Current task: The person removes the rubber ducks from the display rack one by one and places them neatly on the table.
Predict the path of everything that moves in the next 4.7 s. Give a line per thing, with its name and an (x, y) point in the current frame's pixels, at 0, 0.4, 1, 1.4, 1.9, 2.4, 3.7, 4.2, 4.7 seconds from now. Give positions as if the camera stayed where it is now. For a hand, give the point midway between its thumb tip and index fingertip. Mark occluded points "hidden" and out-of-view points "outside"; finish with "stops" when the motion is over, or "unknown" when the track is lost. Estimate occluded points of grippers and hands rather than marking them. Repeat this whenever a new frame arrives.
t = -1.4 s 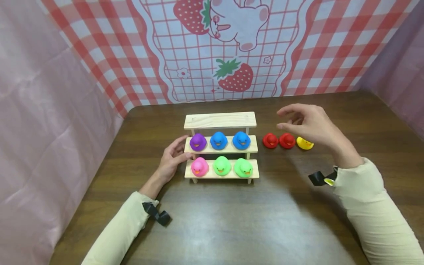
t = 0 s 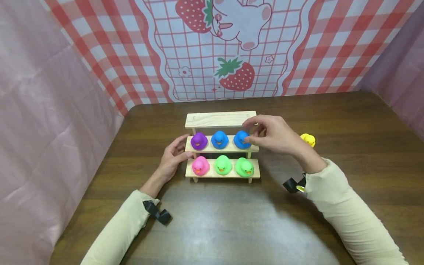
blue rubber duck: (242, 140) (242, 140) (242, 140) (243, 139) (251, 133) (262, 133) (275, 147) (274, 152) (272, 154)
right hand: (250, 135) (248, 138) (247, 139) (249, 138) (258, 132) (268, 132) (280, 145) (278, 151) (277, 154)

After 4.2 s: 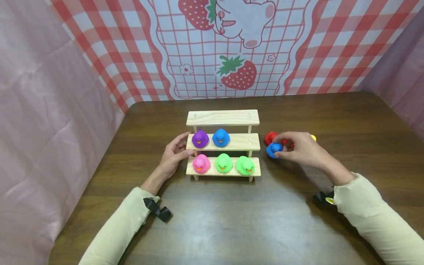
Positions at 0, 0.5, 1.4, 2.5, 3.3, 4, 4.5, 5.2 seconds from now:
right hand: (280, 150) (278, 153) (280, 152) (263, 133) (244, 131) (230, 134) (226, 136) (225, 139)

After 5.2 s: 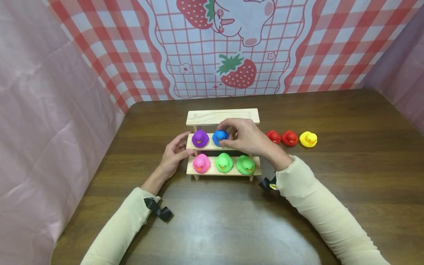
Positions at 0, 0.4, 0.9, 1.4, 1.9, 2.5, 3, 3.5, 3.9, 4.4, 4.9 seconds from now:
blue rubber duck: (221, 138) (220, 138) (223, 137) (232, 137) (245, 136) (262, 135) (275, 135) (286, 138) (289, 142) (294, 147) (293, 151)
right hand: (224, 138) (225, 138) (228, 137) (237, 136) (251, 136) (268, 134) (282, 135) (293, 138) (297, 142) (301, 146) (300, 149)

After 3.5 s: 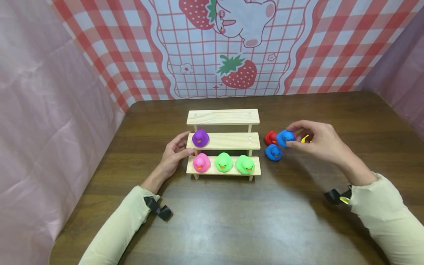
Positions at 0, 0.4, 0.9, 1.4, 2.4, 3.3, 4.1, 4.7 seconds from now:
blue rubber duck: (286, 138) (289, 142) (294, 148) (292, 152) stops
right hand: (292, 138) (296, 142) (300, 147) (299, 150) (299, 154) (293, 133) (249, 129) (229, 132)

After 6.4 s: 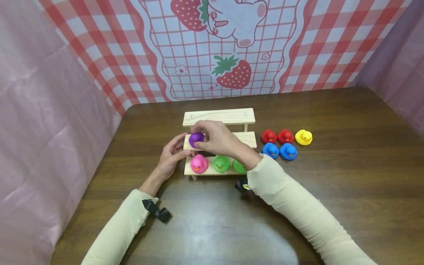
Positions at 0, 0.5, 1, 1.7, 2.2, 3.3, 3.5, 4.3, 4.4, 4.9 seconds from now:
purple rubber duck: (197, 140) (196, 140) (198, 140) (205, 140) (217, 139) (255, 136) (263, 135) (293, 136) (295, 137) (306, 142)
right hand: (200, 140) (199, 139) (201, 139) (210, 140) (222, 140) (261, 135) (269, 135) (301, 136) (304, 136) (314, 142)

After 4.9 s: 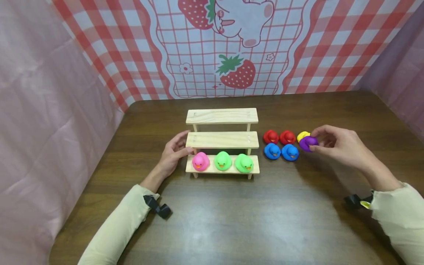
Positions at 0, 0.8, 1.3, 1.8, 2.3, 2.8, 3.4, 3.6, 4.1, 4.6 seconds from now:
purple rubber duck: (309, 144) (308, 151) stops
right hand: (317, 143) (316, 151) (317, 152) (317, 151) (310, 145) (295, 136) (275, 137) (268, 142) (257, 154) (252, 162)

